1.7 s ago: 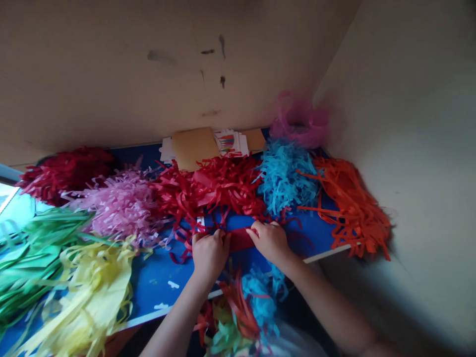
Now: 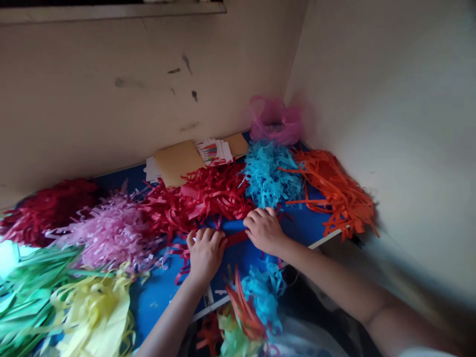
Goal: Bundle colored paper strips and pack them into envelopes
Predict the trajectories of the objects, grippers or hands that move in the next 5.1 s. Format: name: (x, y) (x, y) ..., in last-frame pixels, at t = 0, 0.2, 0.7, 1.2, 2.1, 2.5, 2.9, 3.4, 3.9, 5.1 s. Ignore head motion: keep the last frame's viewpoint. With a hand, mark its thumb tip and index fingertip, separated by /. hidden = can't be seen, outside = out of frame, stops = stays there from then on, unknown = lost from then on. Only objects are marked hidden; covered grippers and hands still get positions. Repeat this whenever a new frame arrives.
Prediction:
red paper tassel: (235, 238) (234, 238) (234, 240) (234, 237) (226, 232) (230, 240) (231, 240) (229, 234) (238, 272) hidden
left hand: (225, 238)/(225, 240) (227, 244)/(232, 241) (223, 245)/(225, 247) (223, 240)/(223, 242) (226, 240)/(230, 241) (220, 246)/(222, 249) (221, 242)/(221, 246) (223, 241)/(230, 241) (213, 274)/(229, 269) unknown
right hand: (246, 230)/(247, 229) (244, 236)/(246, 237) (244, 234)/(247, 235) (246, 230)/(248, 229) (234, 230)/(236, 232) (241, 233)/(243, 233) (240, 230)/(243, 231) (234, 230)/(237, 235) (226, 260)/(231, 274) (282, 210)/(275, 210)

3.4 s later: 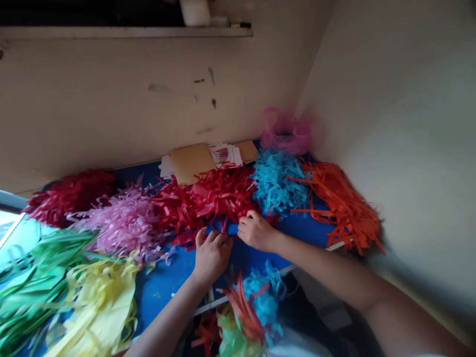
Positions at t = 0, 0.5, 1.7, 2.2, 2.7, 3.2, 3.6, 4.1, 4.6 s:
red paper tassel: (234, 235) (245, 268) hidden (214, 251) (213, 256) (213, 254) (215, 259) (219, 256) (222, 258)
left hand: (228, 242)/(235, 242) (221, 267)/(236, 265) unknown
right hand: (239, 232)/(241, 238) (235, 255)/(237, 269) (287, 217)/(280, 217) (273, 240)/(268, 241) (245, 264)/(246, 261) (248, 265)/(247, 264) (243, 275)/(248, 270) (250, 270)/(249, 271) (254, 274)/(252, 276)

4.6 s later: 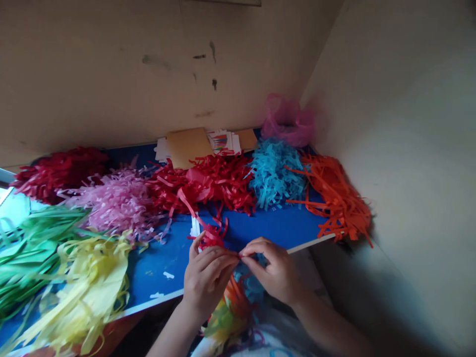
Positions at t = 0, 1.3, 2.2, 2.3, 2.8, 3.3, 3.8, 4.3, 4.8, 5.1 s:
red paper tassel: (213, 239) (236, 315) (226, 298) (228, 298) (239, 307) (226, 301) (226, 294) (216, 317) stops
pink paper tassel: hidden hidden hidden hidden hidden hidden (110, 230) (200, 230) (202, 251) (208, 267)
white string: hidden (279, 273) (235, 246) (236, 240) (240, 241) (243, 288) (250, 287) (242, 264) (236, 244) (232, 232)
left hand: (236, 259)/(240, 263) (253, 281)/(252, 293) (210, 265)/(209, 259) (210, 267)/(207, 264) (220, 271)/(215, 270) (185, 253)/(192, 250) (116, 241)/(114, 237) (201, 243)/(204, 236) (208, 243)/(207, 242) (210, 245)/(210, 249)
right hand: (244, 256)/(242, 257) (311, 259)/(305, 260) (226, 260)/(224, 268) (225, 256)/(223, 263) (218, 267)/(216, 262) (260, 273)/(267, 284) (246, 260)/(253, 273) (205, 244)/(208, 240) (212, 233)/(213, 240) (215, 243)/(215, 247)

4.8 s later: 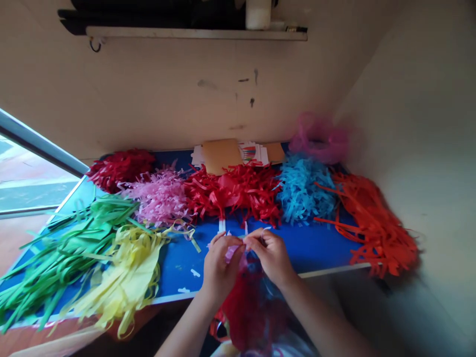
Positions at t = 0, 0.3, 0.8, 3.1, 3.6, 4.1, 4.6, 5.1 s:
pink paper tassel: (237, 254) (242, 271) (247, 271) (252, 320) stops
stack of yellow fringed paper: (125, 276) (125, 276) (125, 276) (116, 283) (137, 271) (136, 275) (134, 267) (134, 263)
white string: (268, 252) (264, 241) (258, 238) hidden hidden hidden hidden hidden
left hand: (240, 247)/(239, 246) (243, 249)/(242, 253) (249, 259)/(248, 259) (158, 266)/(158, 260) (150, 256)/(142, 271) (144, 267)/(142, 271) (151, 265)/(147, 267) (143, 256)/(128, 274)
right hand: (246, 238)/(245, 245) (249, 248)/(247, 252) (256, 249)/(252, 255) (326, 277)/(320, 262) (183, 310)/(177, 295) (157, 288)/(155, 277) (159, 273)/(160, 271) (141, 312)/(144, 294)

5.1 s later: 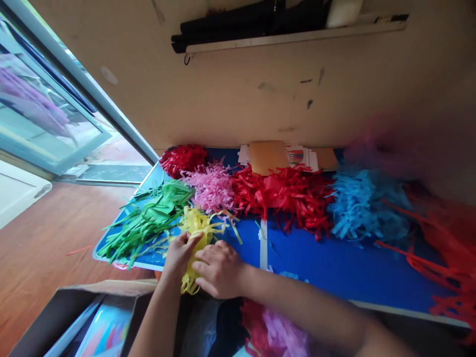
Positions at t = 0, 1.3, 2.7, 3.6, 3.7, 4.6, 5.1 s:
yellow fringed paper sheet: (197, 248) (289, 238) (289, 245) (295, 243) (295, 249) (291, 246) (296, 243)
stack of yellow fringed paper: (193, 236) (206, 242) stops
left hand: (201, 232)/(188, 243) (290, 257)/(301, 252) (273, 243)/(278, 240) (282, 247)/(286, 249) (280, 251)/(286, 253) (278, 241)/(271, 254) (290, 246)/(289, 246)
right hand: (199, 277)/(200, 263) (364, 263)/(367, 247) (304, 239)/(304, 237) (322, 252)/(307, 238) (306, 251)/(301, 254) (306, 243)/(311, 250) (306, 244)/(306, 248)

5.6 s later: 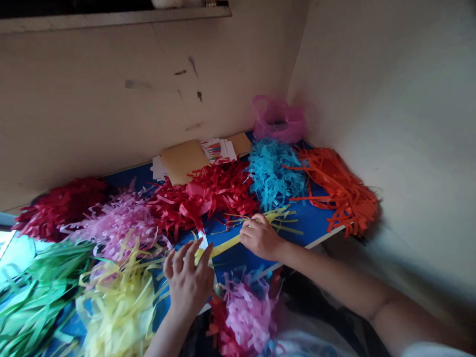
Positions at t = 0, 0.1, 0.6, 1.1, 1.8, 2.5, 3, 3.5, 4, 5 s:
yellow fringed paper sheet: (225, 246) (231, 243) (231, 243) (231, 241) (231, 244) (232, 245) (234, 247) (227, 264) (232, 285) hidden
left hand: (210, 260)/(216, 246) (222, 259)/(226, 246) (216, 252)/(218, 255) (216, 251)/(222, 247) (220, 252)/(228, 249) (219, 250)/(221, 248) (223, 248)/(231, 245) (220, 266)/(224, 262) (224, 278)/(230, 274) unknown
right hand: (241, 236)/(243, 241) (240, 238)/(242, 242) (245, 234)/(248, 234) (242, 231)/(244, 232) (237, 238)/(239, 243) (246, 234)/(246, 236) (239, 243)/(242, 244) (228, 274)/(230, 272) (220, 274)/(225, 267) (315, 222)/(314, 226)

